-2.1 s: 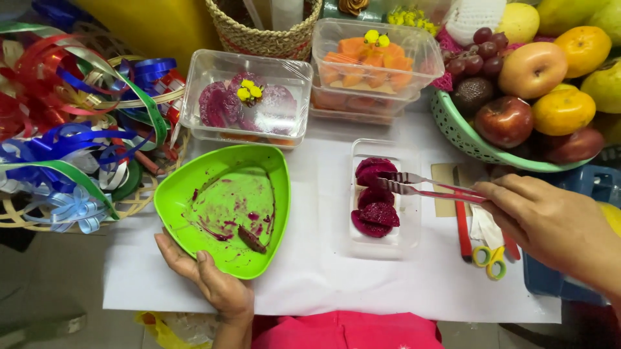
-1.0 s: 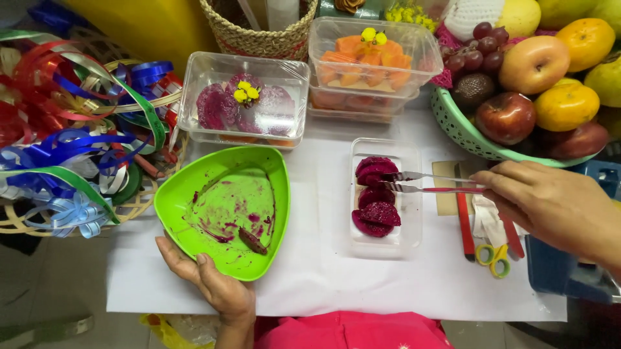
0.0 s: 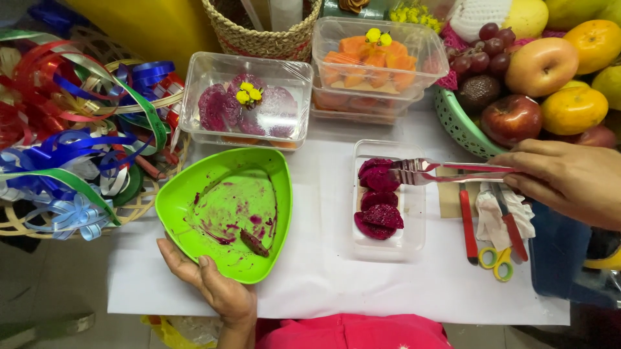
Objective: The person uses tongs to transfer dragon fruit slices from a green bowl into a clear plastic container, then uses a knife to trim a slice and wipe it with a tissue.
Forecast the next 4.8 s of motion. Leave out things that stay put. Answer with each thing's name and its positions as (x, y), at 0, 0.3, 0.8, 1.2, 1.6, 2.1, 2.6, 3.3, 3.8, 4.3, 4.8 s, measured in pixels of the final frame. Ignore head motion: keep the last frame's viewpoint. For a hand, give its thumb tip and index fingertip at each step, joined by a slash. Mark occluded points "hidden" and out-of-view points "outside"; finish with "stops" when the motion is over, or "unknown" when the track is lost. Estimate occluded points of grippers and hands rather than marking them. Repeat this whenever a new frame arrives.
metal tongs: (454, 172) (455, 170) (457, 180) (456, 191) (458, 200) (445, 192) (440, 185) (431, 177) (422, 176) (435, 179) (443, 208)
magenta dragon fruit slice: (381, 178) (381, 177) (381, 177) (380, 178) (377, 191) (372, 191) (369, 191) (365, 187) (367, 190) (366, 180) (378, 177)
right hand: (508, 182)/(490, 160) (516, 182)/(498, 159) (503, 193)/(487, 170) (503, 212)/(490, 184) (508, 221)/(493, 192) (489, 201)/(480, 194) (482, 188)/(476, 184) (466, 176)/(469, 177) (451, 172)/(467, 184) (484, 187)/(469, 180) (483, 239)/(470, 224)

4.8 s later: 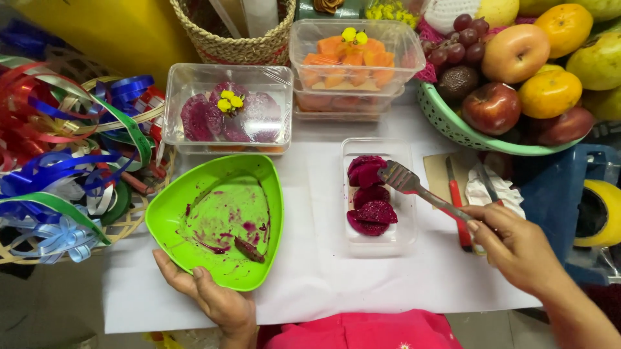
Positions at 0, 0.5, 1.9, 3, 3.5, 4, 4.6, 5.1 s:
metal tongs: (434, 200) (430, 208) (416, 192) (441, 216) (443, 224) (437, 223) (323, 229) (279, 233)
right hand: (475, 227)/(461, 213) (463, 238)/(457, 218) (470, 217)/(448, 188) (480, 243)/(476, 215) (488, 249)/(478, 213) (481, 249)/(467, 217) (364, 235)/(368, 220) (311, 215)/(306, 227)

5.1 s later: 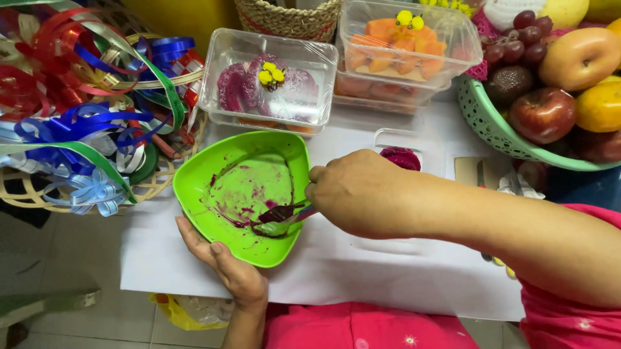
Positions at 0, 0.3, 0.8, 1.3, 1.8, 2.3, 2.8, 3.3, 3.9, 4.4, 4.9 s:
metal tongs: (303, 212) (305, 203) (438, 187) (460, 193) (454, 202) (457, 210) (465, 229) (461, 232) (458, 220) (467, 212) (458, 206)
dark dragon fruit slice: (269, 230) (265, 227) (377, 194) (397, 191) (402, 193) (402, 196) (395, 192) stops
right hand: (338, 199)/(330, 210) (333, 193)/(339, 193) (500, 188)/(479, 173) (517, 213)/(505, 184) (545, 232)/(499, 195) (528, 235)/(502, 204) (536, 258)/(516, 227) (521, 262)/(505, 232) (543, 247)/(512, 220) (542, 227)/(521, 202) (521, 209)/(496, 197)

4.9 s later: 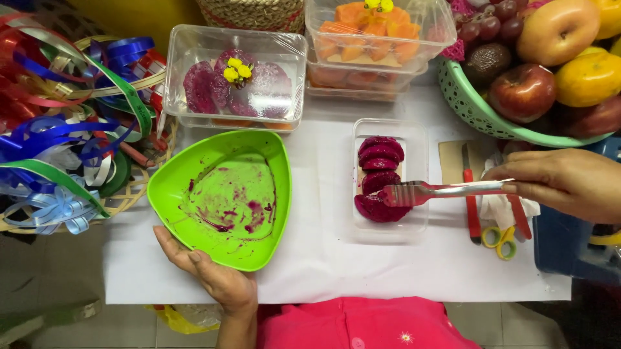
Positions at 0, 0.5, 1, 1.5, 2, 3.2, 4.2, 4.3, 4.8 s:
metal tongs: (446, 191) (448, 183) (465, 187) (449, 179) (446, 181) (449, 179) (451, 195) (451, 195) (458, 199)
right hand: (509, 190)/(484, 179) (511, 192)/(490, 168) (505, 193)/(516, 188) (484, 170)/(520, 171) (484, 179)/(509, 177) (483, 171)/(503, 175) (478, 219)/(487, 195) (474, 215)/(493, 200) (485, 201)/(516, 213)

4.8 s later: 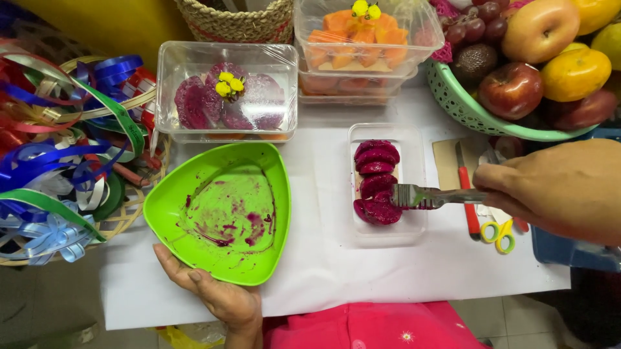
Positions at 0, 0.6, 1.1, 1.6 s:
metal tongs: (453, 197) (450, 210) (462, 198) (457, 203)
right hand: (480, 197)/(511, 207) (477, 226)/(489, 221) (492, 208)/(521, 209) (520, 207)/(504, 212)

